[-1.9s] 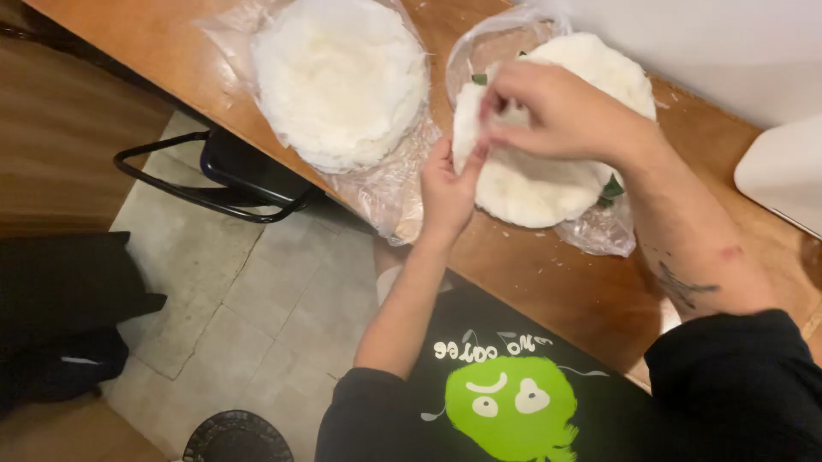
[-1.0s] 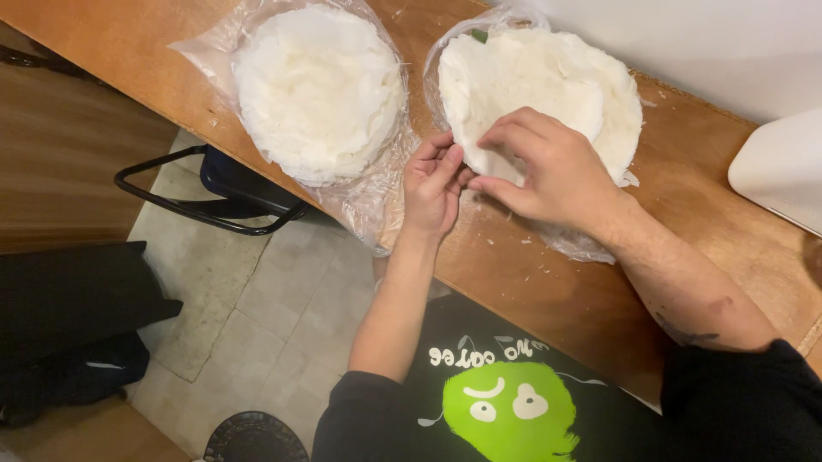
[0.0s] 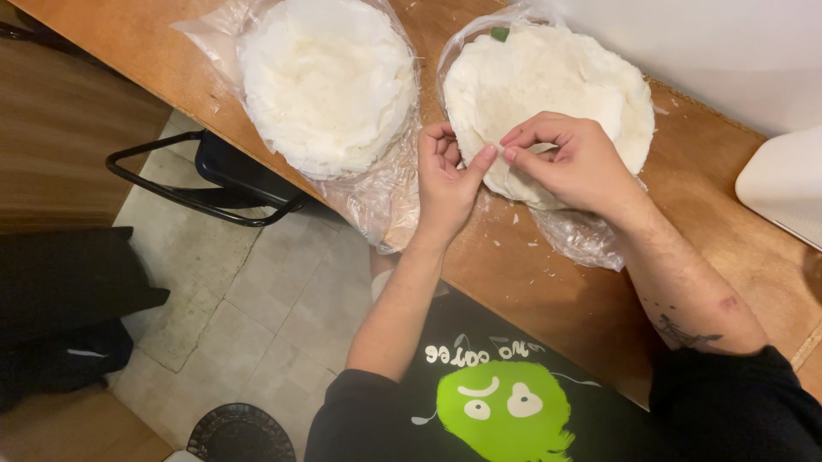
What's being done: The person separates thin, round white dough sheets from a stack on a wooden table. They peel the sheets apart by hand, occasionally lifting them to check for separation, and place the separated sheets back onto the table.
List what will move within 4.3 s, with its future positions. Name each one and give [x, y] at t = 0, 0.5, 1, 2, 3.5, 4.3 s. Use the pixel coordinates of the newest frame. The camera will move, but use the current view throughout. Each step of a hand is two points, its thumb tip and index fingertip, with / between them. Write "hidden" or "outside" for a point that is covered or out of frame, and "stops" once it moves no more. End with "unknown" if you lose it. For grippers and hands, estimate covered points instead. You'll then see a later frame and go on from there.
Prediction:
left hand: [493, 148]/[459, 128] [476, 150]/[450, 143] [482, 150]/[474, 144] [516, 178]/[478, 138] [495, 158]/[480, 155] [489, 160]/[475, 170]
right hand: [509, 156]/[507, 152] [510, 155]/[511, 150] [511, 174]/[508, 163] [519, 167]/[518, 166] [510, 160]/[520, 160] [490, 146]/[499, 152]

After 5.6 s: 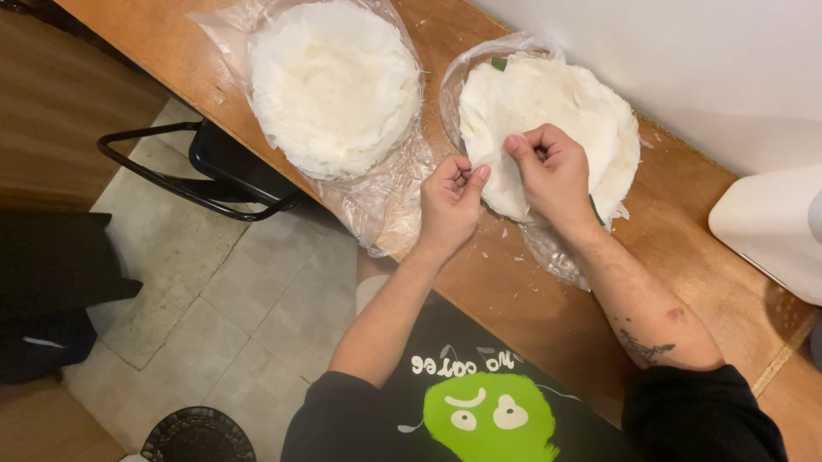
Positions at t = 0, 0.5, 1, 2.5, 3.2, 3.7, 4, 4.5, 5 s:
bunch of round white dough sheets with a green leaf scrap: [537, 139] [530, 145] [530, 155] [515, 177] [511, 179] [509, 181] [511, 183] stops
left hand: [483, 168]/[477, 172] [470, 158]/[474, 159] [493, 180]/[489, 168] [483, 173]/[468, 141] [476, 181]/[478, 166] [473, 182]/[478, 169] [475, 186]/[478, 173] [480, 189]/[480, 183] [484, 193]/[485, 185]
right hand: [511, 136]/[513, 147] [500, 155]/[505, 158] [486, 159]/[497, 156] [485, 173]/[495, 177] [485, 163]/[493, 162] [485, 169]/[507, 141] [496, 160]/[496, 155] [486, 173]/[486, 159] [516, 149]/[515, 148]

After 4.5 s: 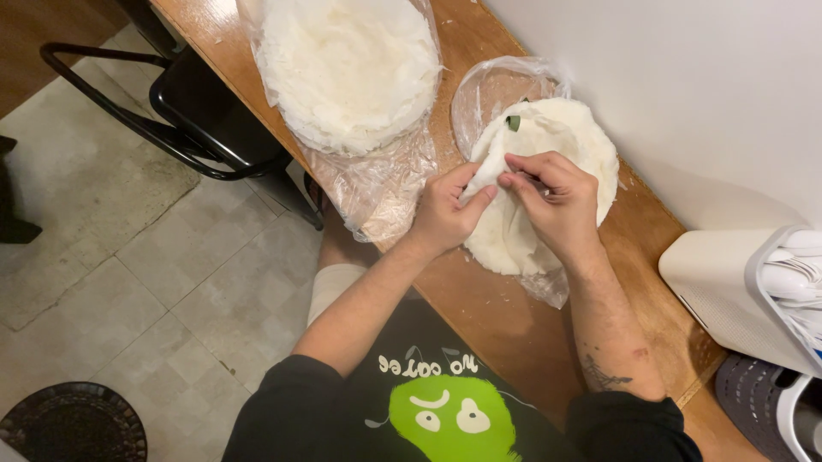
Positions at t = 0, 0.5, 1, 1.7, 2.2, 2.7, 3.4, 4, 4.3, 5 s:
bunch of round white dough sheets with a green leaf scrap: [520, 193] [520, 194] [524, 198] [523, 194] [521, 188] [513, 181] [516, 170] [504, 152] [532, 124] [522, 138]
left hand: [490, 189]/[493, 183] [491, 194]/[494, 186] [498, 183]/[505, 185] [492, 182]/[486, 205] [482, 168]/[483, 184] [469, 160]/[471, 168] [487, 196]/[457, 140] [484, 184]/[454, 148] [518, 158]/[467, 125] [572, 138]/[570, 138]
right hand: [500, 174]/[504, 161] [531, 157]/[530, 157] [503, 166]/[514, 156] [500, 172]/[512, 161] [480, 199]/[519, 165] [506, 170]/[519, 172] [506, 184]/[524, 195] [602, 136]/[592, 149] [583, 168]/[568, 148] [572, 174]/[578, 125]

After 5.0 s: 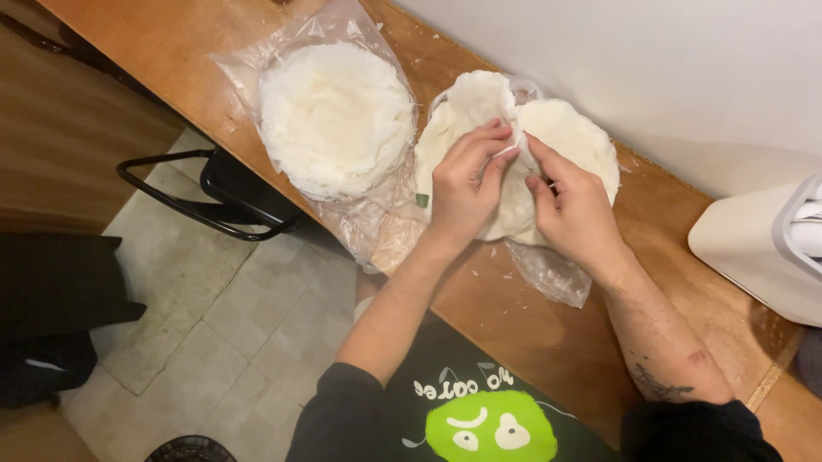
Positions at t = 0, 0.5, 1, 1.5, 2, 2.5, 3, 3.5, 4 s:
bunch of round white dough sheets with a green leaf scrap: [473, 157] [485, 160] [483, 163] [483, 166] [482, 168] [481, 174] [480, 177] stops
left hand: [516, 147]/[515, 147] [523, 152]/[521, 161] [498, 143]/[496, 156] [507, 157]/[500, 168] [542, 155]/[528, 140] [521, 151]/[517, 158] [534, 168]/[520, 142] [525, 150]/[521, 158] [533, 160]/[533, 155]
right hand: [532, 178]/[523, 132] [536, 159]/[540, 134] [536, 150]/[530, 148] [528, 155]/[538, 132] [536, 154]/[538, 140] [524, 159]/[531, 142] [521, 164]/[527, 142] [527, 173]/[526, 149] [523, 175]/[522, 152]

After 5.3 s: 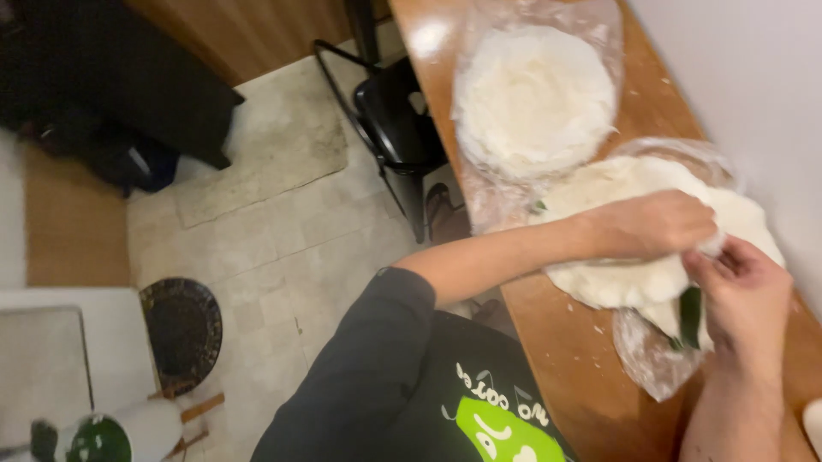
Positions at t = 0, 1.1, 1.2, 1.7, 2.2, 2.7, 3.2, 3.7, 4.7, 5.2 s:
bunch of round white dough sheets with a green leaf scrap: [623, 231] [635, 220] [634, 220] [641, 222] [643, 223] [639, 223] [641, 222] [637, 224] [646, 227] [648, 228]
left hand: [705, 248]/[686, 245] [703, 235]/[699, 233] [704, 233]/[703, 231] [709, 227]/[702, 221] [707, 224]/[702, 226] [707, 223]/[695, 227] [726, 224]/[708, 220] [678, 233]/[679, 232] [679, 230]/[667, 225] [687, 193]/[691, 177]
right hand: [685, 256]/[700, 233] [698, 249]/[710, 229] [697, 248]/[709, 231] [698, 250]/[711, 228] [701, 253]/[710, 231] [696, 255]/[706, 233] [696, 251]/[706, 230] [676, 248]/[688, 231] [686, 251]/[710, 220] [686, 255]/[704, 228]

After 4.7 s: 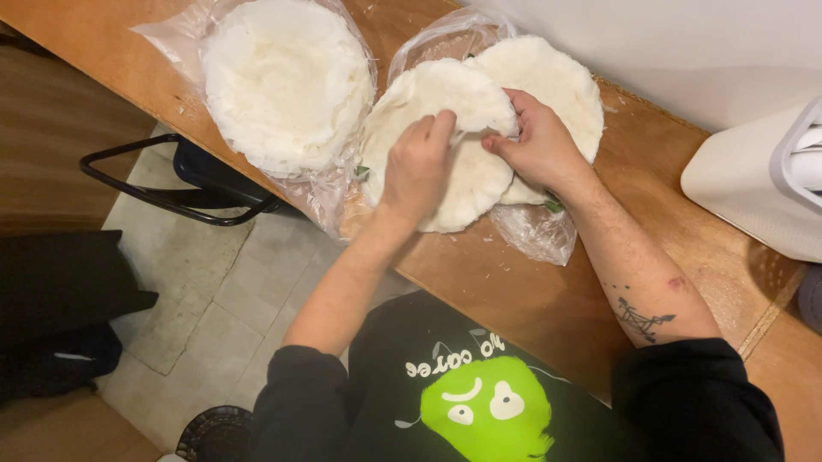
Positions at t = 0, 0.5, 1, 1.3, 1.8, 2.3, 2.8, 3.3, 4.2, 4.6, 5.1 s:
bunch of round white dough sheets with a green leaf scrap: [438, 144] [441, 143] [459, 136] [453, 137] [451, 134] [462, 130] [463, 127] stops
left hand: [461, 129]/[448, 133] [447, 90]/[433, 78] [500, 115]/[488, 86] [491, 98]/[475, 76] [496, 111]/[502, 108] [521, 117]/[509, 121] [526, 107]/[518, 114] [534, 110]/[521, 117] [545, 134]/[531, 111] [523, 100]/[519, 105] [519, 98]/[524, 102]
right hand: [483, 141]/[486, 97] [486, 144]/[486, 107] [501, 140]/[541, 46] [503, 124]/[520, 125] [511, 112]/[521, 114] [543, 120]/[549, 121] [527, 146]/[547, 122] [530, 146]/[552, 126] [535, 146]/[554, 129] [533, 146]/[553, 125] [534, 145]/[559, 131]

